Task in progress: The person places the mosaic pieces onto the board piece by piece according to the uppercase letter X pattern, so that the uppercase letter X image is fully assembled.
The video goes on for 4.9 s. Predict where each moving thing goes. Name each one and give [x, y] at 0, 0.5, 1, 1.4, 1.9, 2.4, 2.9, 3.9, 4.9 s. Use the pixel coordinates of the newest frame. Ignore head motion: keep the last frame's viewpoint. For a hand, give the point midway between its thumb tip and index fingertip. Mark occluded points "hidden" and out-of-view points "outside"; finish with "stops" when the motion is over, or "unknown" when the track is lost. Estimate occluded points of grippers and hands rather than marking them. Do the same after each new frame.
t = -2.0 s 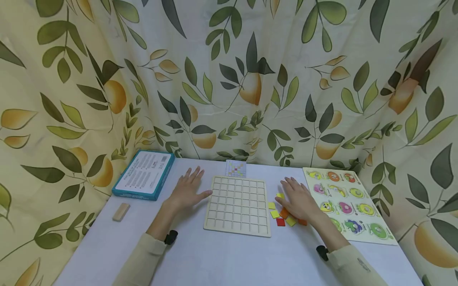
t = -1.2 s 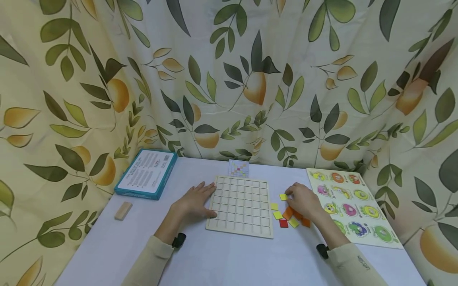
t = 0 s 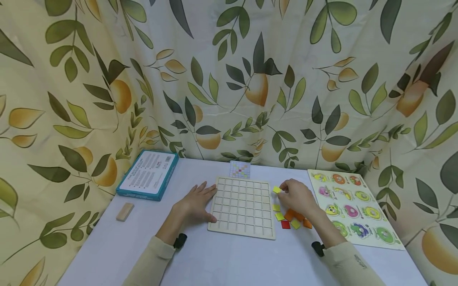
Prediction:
yellow square tile: [277, 190] [256, 184] [240, 184] [232, 186] [227, 187] stops
right hand: [287, 192] [266, 187] [251, 186] [243, 187] [238, 187] [239, 188] [255, 183] [281, 201] [284, 205]

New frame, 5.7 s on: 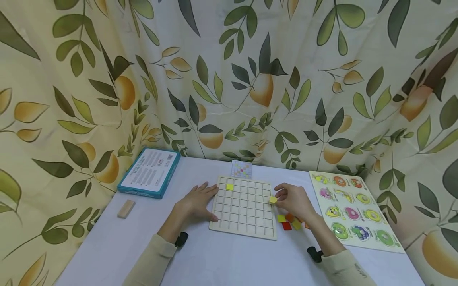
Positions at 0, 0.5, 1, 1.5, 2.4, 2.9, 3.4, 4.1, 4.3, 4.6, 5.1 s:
yellow square tile: [273, 199] [258, 195] [248, 193] [240, 193] [237, 195] stops
right hand: [283, 196] [268, 192] [258, 190] [249, 190] [254, 191] [278, 195] [290, 203] [296, 221] [296, 223] [296, 223] [296, 214]

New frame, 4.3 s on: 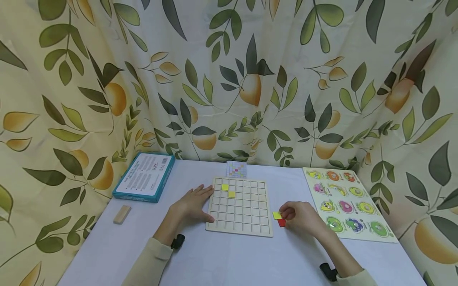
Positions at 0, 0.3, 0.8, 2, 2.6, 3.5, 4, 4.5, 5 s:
red square tile: [281, 222] [282, 223] [281, 218] [248, 199] [240, 200] stops
right hand: [290, 219] [290, 219] [290, 211] [257, 193] [249, 194] [248, 199] [263, 195] [281, 206] [286, 210]

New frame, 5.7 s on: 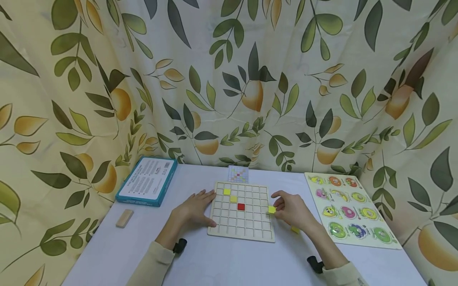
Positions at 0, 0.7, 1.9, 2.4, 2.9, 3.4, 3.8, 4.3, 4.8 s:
yellow square tile: [272, 210] [252, 213] stops
yellow square tile: [295, 230] hidden hidden hidden hidden [295, 227] [295, 224] [286, 219] [269, 219]
right hand: [281, 206] [262, 209] [267, 207] [285, 210] [301, 221] [304, 226] [304, 221] [293, 214] [277, 213]

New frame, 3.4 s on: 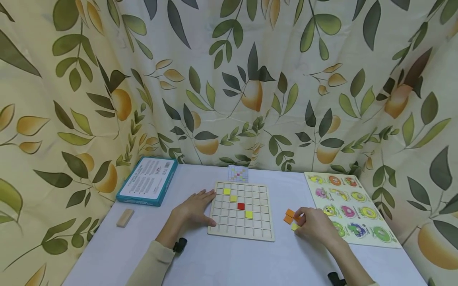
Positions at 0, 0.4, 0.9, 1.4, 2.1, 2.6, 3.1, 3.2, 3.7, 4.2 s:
yellow square tile: [295, 226] [295, 224] [286, 218] [269, 218] [258, 222] stops
right hand: [303, 225] [304, 221] [292, 214] [276, 212] [265, 216] [266, 218] [273, 212] [276, 210] [294, 206] [299, 209]

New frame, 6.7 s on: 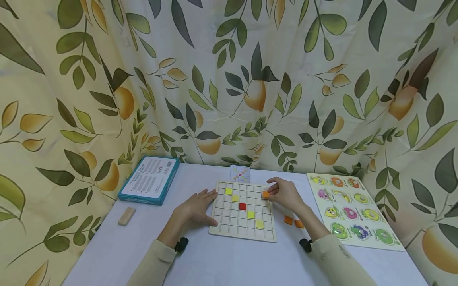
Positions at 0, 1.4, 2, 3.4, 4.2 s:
orange square tile: [288, 220] [288, 220] [288, 220] [288, 217] [280, 207]
right hand: [275, 190] [268, 192] [286, 199] [294, 212] [288, 202]

